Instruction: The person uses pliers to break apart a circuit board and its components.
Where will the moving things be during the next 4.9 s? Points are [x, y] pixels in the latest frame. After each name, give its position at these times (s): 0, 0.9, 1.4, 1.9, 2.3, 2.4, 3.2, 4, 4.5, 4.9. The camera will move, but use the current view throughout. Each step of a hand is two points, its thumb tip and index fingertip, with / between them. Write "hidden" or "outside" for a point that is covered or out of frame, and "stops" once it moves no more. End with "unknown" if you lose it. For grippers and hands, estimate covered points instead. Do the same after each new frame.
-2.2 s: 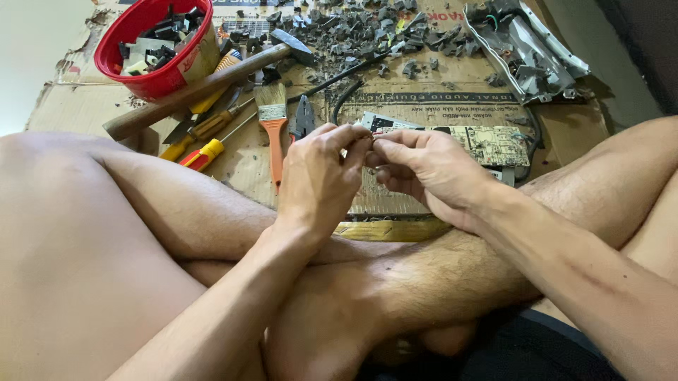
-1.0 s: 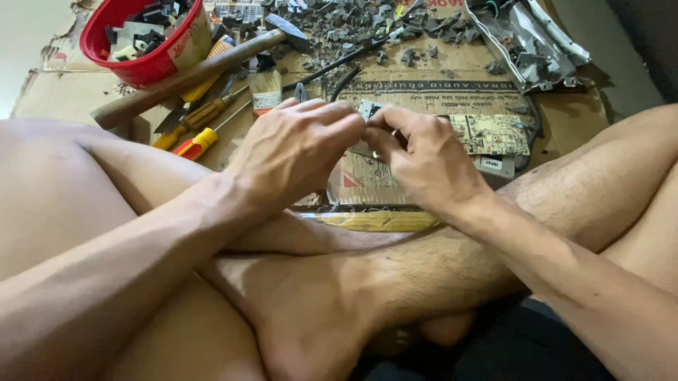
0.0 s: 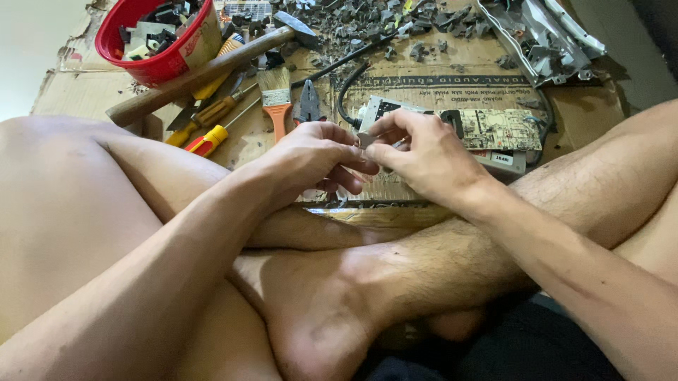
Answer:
red and black pliers: [309, 108] [309, 108] [309, 108] [309, 108] [309, 108] [309, 108] [300, 107] [298, 111] [291, 105] [286, 91]
circuit board: [493, 129] [493, 129] [493, 129] [493, 129] [493, 129] [493, 129] [488, 129] [447, 118] [445, 119] [443, 99]
orange-handled paintbrush: [276, 106] [276, 106] [276, 106] [276, 106] [276, 106] [276, 106] [276, 106] [260, 95] stops
left hand: [366, 157]/[360, 149] [364, 144]/[367, 144] [363, 147]/[364, 148] [358, 145]/[361, 147] [199, 65]/[189, 59] outside [330, 151]/[307, 122] [303, 143]/[292, 121] [302, 125]/[285, 133] [301, 125]/[301, 129]
right hand: [372, 148]/[370, 133] [368, 142]/[369, 133] [357, 145]/[359, 145] [374, 123]/[371, 135] [379, 111]/[377, 144] [391, 113]/[389, 144] [377, 134]/[385, 128] [397, 138]/[406, 85] [413, 148]/[421, 94] [408, 104]/[420, 72]

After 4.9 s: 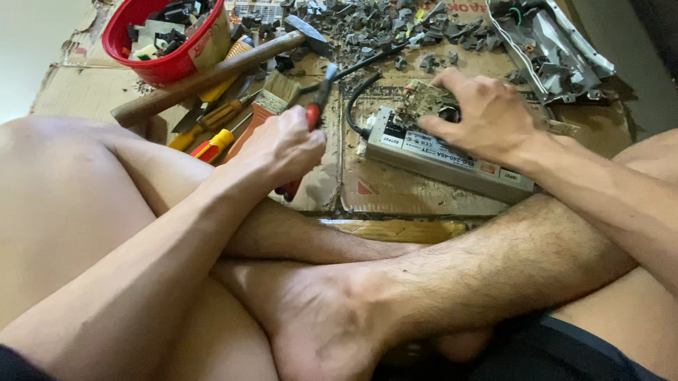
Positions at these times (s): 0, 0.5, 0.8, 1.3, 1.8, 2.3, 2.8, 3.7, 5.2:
red and black pliers: [314, 114] [360, 164] [371, 165] [363, 165] [386, 165] [374, 135] [353, 155] [360, 126] [304, 138]
circuit board: [456, 114] [460, 118] [462, 121] [473, 126] [461, 134] [446, 146] [444, 154] [447, 153] [428, 130]
left hand: [313, 135]/[312, 139] [349, 160]/[350, 195] [377, 160]/[363, 183] [383, 151]/[372, 160] [407, 154]/[397, 162] [369, 159]/[351, 157] [362, 168]/[346, 174] [369, 132]/[330, 137] [396, 115]/[396, 119]
right hand: [420, 118]/[433, 86] [417, 116]/[446, 100] [406, 122]/[440, 113] [408, 108]/[437, 119] [421, 99]/[437, 120] [425, 100]/[431, 120] [419, 104]/[421, 130] [421, 98]/[430, 110] [417, 111]/[412, 104]

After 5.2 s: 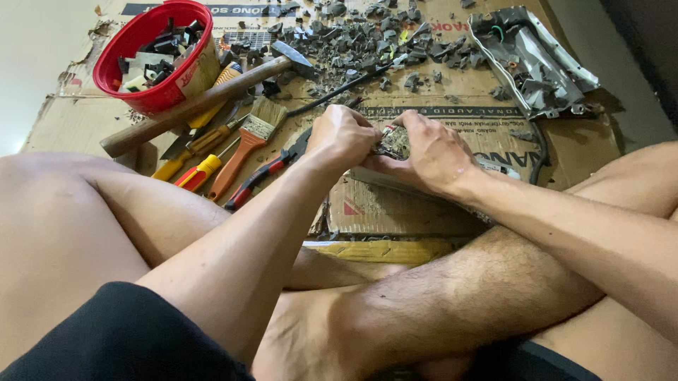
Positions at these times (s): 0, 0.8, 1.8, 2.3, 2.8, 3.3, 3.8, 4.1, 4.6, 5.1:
red and black pliers: [284, 161] [284, 161] [291, 161] [294, 160] [288, 157] [320, 164] [344, 162] [346, 163] [335, 137] [321, 139]
left hand: [378, 136]/[379, 140] [384, 135]/[370, 146] [371, 160]/[373, 143] [305, 181]/[280, 153] [286, 162]/[260, 158] [312, 193]/[293, 181] [356, 194]/[326, 196] [344, 194]/[319, 177] [313, 166]/[313, 136] [325, 173]/[311, 164]
right hand: [396, 133]/[393, 126] [422, 151]/[396, 130] [383, 162]/[393, 135] [367, 165]/[371, 131] [359, 161]/[372, 135] [383, 177]/[416, 137] [380, 184]/[414, 137] [378, 186]/[410, 137] [376, 169]/[411, 136] [372, 171]/[409, 136]

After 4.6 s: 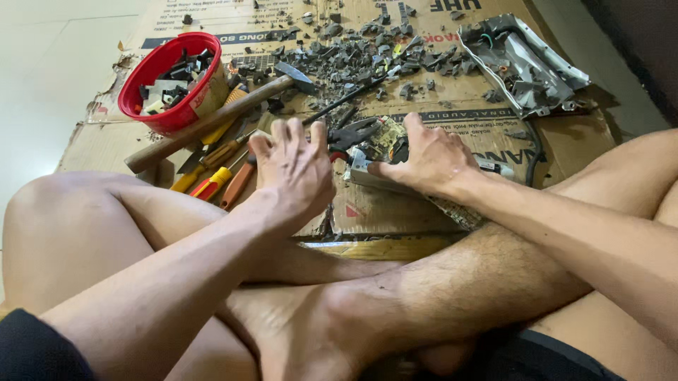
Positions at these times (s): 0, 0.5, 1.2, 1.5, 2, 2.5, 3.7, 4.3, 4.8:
red and black pliers: [333, 143] [320, 145] [330, 158] [332, 156] [330, 146] [350, 146] [320, 158] [324, 165] [329, 160]
left hand: [313, 170]/[312, 143] [324, 176]/[311, 169] [312, 177]/[314, 163] [320, 178]/[317, 142] [302, 173]/[326, 134] [331, 170]/[334, 165] [301, 174]/[318, 146] [304, 183]/[311, 169] [311, 174]/[325, 150]
right hand: [372, 170]/[404, 138] [368, 172]/[402, 139] [366, 172]/[403, 138] [370, 175]/[402, 139] [378, 171]/[404, 136] [366, 177]/[404, 140] [365, 178]/[391, 140] [374, 178]/[384, 134] [369, 163]/[380, 142]

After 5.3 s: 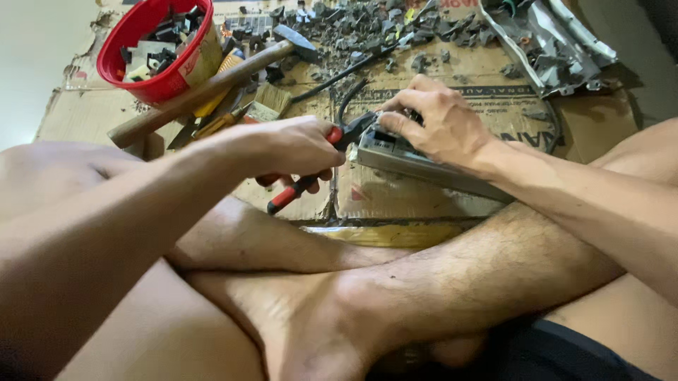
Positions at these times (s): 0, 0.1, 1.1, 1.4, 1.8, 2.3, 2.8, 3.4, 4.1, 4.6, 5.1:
red and black pliers: [333, 143] [327, 151] [349, 139] [329, 152] [345, 133] [337, 135] [327, 120] [335, 106] [333, 106] [337, 124] [322, 123]
left hand: [335, 159]/[334, 161] [345, 156]/[339, 159] [342, 163]/[335, 167] [354, 157]/[342, 160] [319, 156]/[328, 142] [306, 155]/[332, 125] [287, 124]/[325, 103] [311, 109]/[352, 87] [310, 105]/[355, 86] [320, 126]/[316, 122] [305, 134]/[306, 141]
right hand: [383, 118]/[387, 112] [379, 122]/[385, 115] [377, 135]/[395, 110] [372, 132]/[395, 106] [374, 132]/[400, 109] [377, 136]/[400, 109] [383, 145]/[396, 115] [386, 147]/[393, 113] [381, 147]/[386, 115] stops

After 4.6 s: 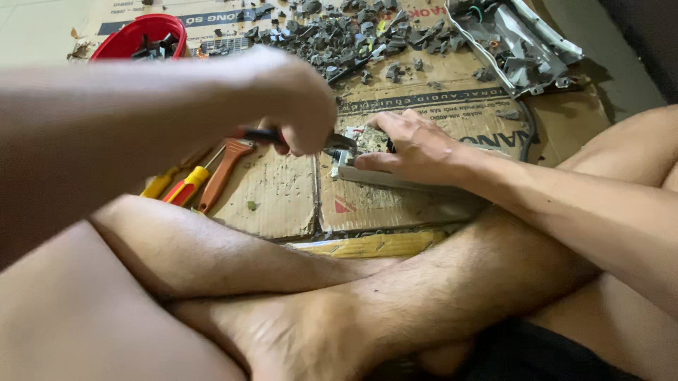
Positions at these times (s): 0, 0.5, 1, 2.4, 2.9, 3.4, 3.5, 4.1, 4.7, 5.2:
red and black pliers: [312, 140] [298, 140] [286, 168] [287, 179] [307, 174] [317, 143] [308, 150] [307, 174] [322, 171] [309, 169]
left hand: [295, 143]/[291, 139] [282, 152]/[285, 158] [295, 182]/[292, 192] [332, 166]/[316, 184] [347, 165]/[337, 164] [297, 163]/[303, 141] [306, 164]/[302, 152] [334, 163]/[336, 182] [337, 159]/[345, 180] [328, 166]/[310, 189]
right hand: [357, 165]/[365, 125] [354, 162]/[362, 125] [355, 160]/[366, 124] [363, 159]/[373, 130] [371, 158]/[374, 130] [361, 153]/[373, 125] [358, 154]/[373, 126] [353, 154]/[377, 124] [364, 152]/[375, 124] [360, 156]/[375, 127]

